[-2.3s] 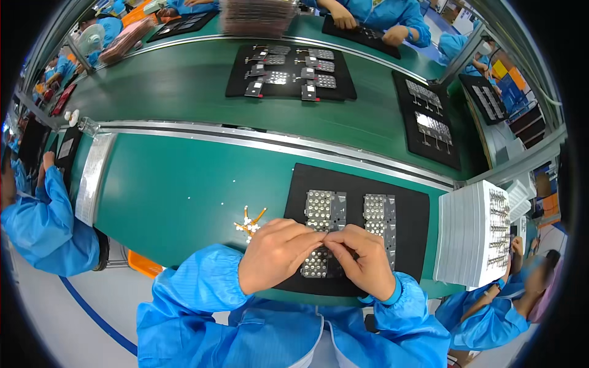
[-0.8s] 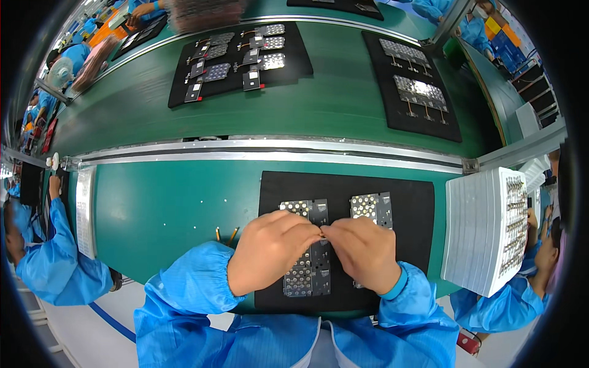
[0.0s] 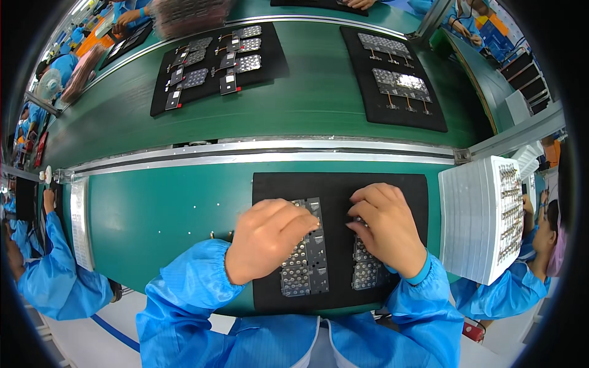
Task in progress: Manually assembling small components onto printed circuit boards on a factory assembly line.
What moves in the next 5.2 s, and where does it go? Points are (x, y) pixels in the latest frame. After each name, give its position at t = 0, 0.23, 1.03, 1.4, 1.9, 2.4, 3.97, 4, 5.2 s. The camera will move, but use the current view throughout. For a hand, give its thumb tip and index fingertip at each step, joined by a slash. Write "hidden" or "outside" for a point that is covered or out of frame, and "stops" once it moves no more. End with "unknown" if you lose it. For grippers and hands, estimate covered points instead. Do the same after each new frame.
orange T-shaped flex cable: hidden hidden (343, 225) (342, 221) (343, 219) (346, 216) hidden hidden (379, 204)
orange T-shaped flex cable: (233, 237) (233, 237) (233, 237) (233, 237) (233, 237) (233, 237) (266, 228) (267, 228) (346, 225)
left hand: (309, 230)/(312, 222) (316, 241)/(327, 226) (324, 256)/(334, 194) (330, 251)/(339, 204) (339, 249)/(340, 221) (341, 248)/(344, 221) (293, 228)/(287, 222) (288, 228)/(283, 221) (368, 223)/(374, 211)
right hand: (351, 227)/(349, 211) (329, 237)/(329, 224) (352, 222)/(352, 220) (349, 217)/(352, 216) (352, 216)/(355, 214) (357, 215)/(358, 212) (372, 232)/(374, 220) (372, 231)/(374, 220) (379, 225)/(376, 218)

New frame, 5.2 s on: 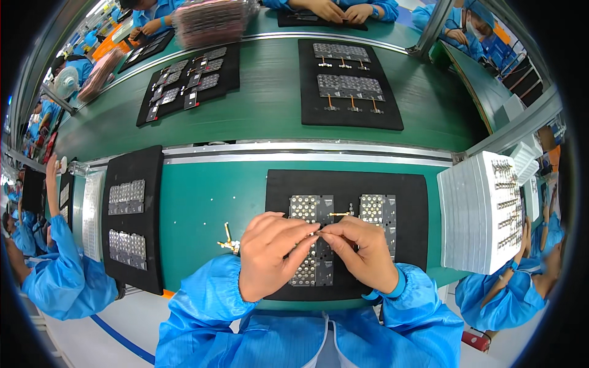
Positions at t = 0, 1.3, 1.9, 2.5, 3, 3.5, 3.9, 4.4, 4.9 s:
orange T-shaped flex cable: (318, 233) hidden (343, 258) (345, 245) (347, 244) (349, 243) (352, 241) (362, 237) (362, 237)
orange T-shaped flex cable: (228, 235) (228, 235) (228, 235) (228, 235) (228, 235) (228, 235) (228, 235) (228, 235) (262, 229)
left hand: (309, 235)/(313, 224) (325, 270)/(325, 263) (334, 262)/(339, 251) (331, 268)/(342, 249) (332, 268)/(343, 248) (335, 265)/(343, 245) (338, 266)/(349, 244) (332, 252)/(333, 231) (265, 233)/(261, 231)
right hand: (325, 238)/(322, 230) (347, 276)/(337, 256) (349, 256)/(347, 254) (350, 245)/(352, 245) (352, 244)/(354, 244) (354, 244)/(356, 243) (356, 243)/(358, 243) (374, 242)/(379, 219) (349, 259)/(351, 246)

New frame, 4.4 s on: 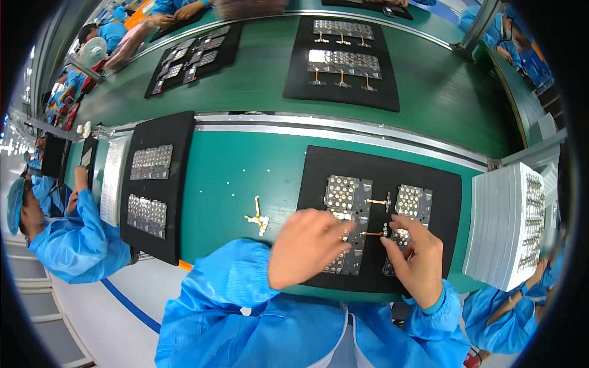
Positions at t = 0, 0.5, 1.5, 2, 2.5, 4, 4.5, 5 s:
orange T-shaped flex cable: (258, 209) (272, 208) (343, 249) (343, 252) hidden (359, 266) stops
left hand: (341, 243)/(346, 222) (274, 212)/(269, 210) (338, 250)/(337, 244) (333, 253)/(337, 245) (293, 239)/(295, 232) (341, 282)/(354, 272) stops
right hand: (387, 242)/(397, 218) (356, 256)/(360, 242) (344, 256)/(347, 250) (346, 254)/(348, 249) (349, 265)/(347, 258) (366, 269)/(366, 266) stops

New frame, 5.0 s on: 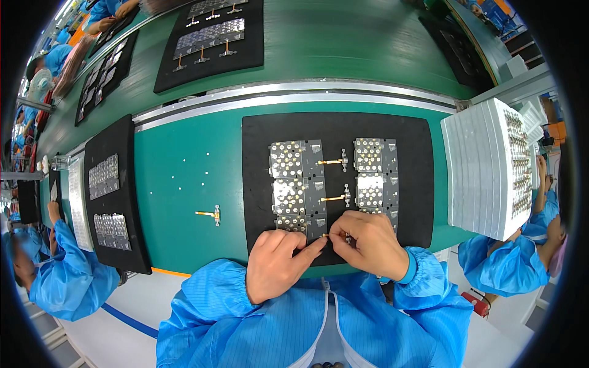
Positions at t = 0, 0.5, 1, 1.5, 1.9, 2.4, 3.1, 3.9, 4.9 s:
orange T-shaped flex cable: (208, 213) (208, 213) (208, 213) (208, 213) (208, 213) (214, 213) (314, 244) hidden (397, 168)
left hand: (312, 255)/(325, 240) (314, 256)/(326, 239) (314, 254)/(324, 232) (313, 256)/(324, 236) (200, 212)/(194, 198) (203, 219)/(198, 209) (294, 244)/(303, 237) (277, 244)/(274, 232) (369, 189)/(379, 168)
right hand: (335, 238)/(337, 235) (336, 238)/(337, 235) (334, 238)/(336, 234) (340, 206)/(336, 194) (338, 204)/(335, 196) (341, 213)/(341, 203) (314, 252)/(311, 244) (324, 249)/(316, 241) (399, 170)/(397, 170)

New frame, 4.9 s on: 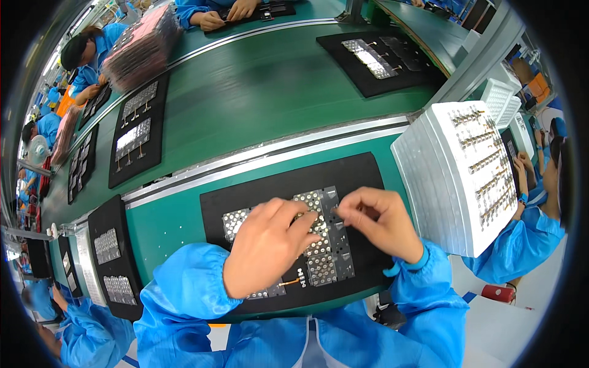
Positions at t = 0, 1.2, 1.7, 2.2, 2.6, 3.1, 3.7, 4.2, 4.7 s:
orange T-shaped flex cable: (339, 213) (340, 211) (340, 212) (340, 211) (342, 208) (347, 202) stops
orange T-shaped flex cable: hidden hidden hidden hidden hidden hidden (395, 193) (373, 215) (353, 235)
orange T-shaped flex cable: hidden hidden hidden hidden hidden hidden (392, 195) (368, 216) (376, 209)
left hand: (311, 241)/(315, 221) (320, 246)/(335, 218) (320, 246)/(335, 219) (321, 246)/(332, 210) (324, 245)/(336, 211) (319, 242)/(332, 211) (323, 238)/(336, 207) (324, 239)/(334, 208) (330, 245)/(334, 237)
right hand: (340, 215)/(339, 215) (345, 213)/(347, 210) (346, 211)/(348, 209) (346, 212)/(348, 210) (345, 209)/(346, 201) (439, 191)/(469, 160) (399, 208)/(405, 195) (376, 216)/(379, 207) (362, 235)/(358, 220)

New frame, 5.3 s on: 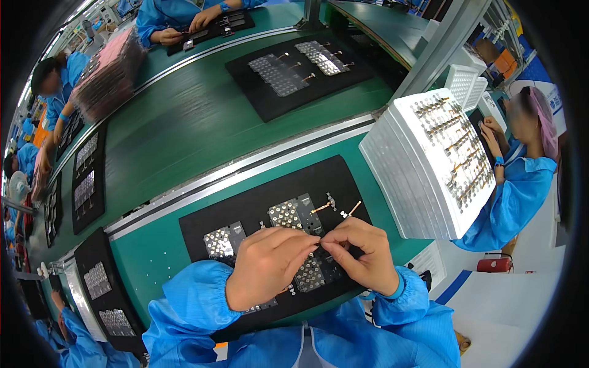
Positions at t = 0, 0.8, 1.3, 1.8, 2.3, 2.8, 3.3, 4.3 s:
orange T-shaped flex cable: (320, 242) (326, 262) (330, 274) (330, 246) (329, 243) stops
left hand: (309, 248)/(312, 237) (308, 263)/(307, 252) (316, 280)/(320, 270) (312, 274)/(318, 254) (313, 271)/(322, 247) (311, 269)/(322, 246) (311, 270)/(323, 246) (314, 270)/(320, 242)
right hand: (326, 247)/(324, 239) (334, 260)/(325, 251) (331, 278)/(327, 273) (335, 247)/(335, 245) (333, 241)/(333, 239) stops

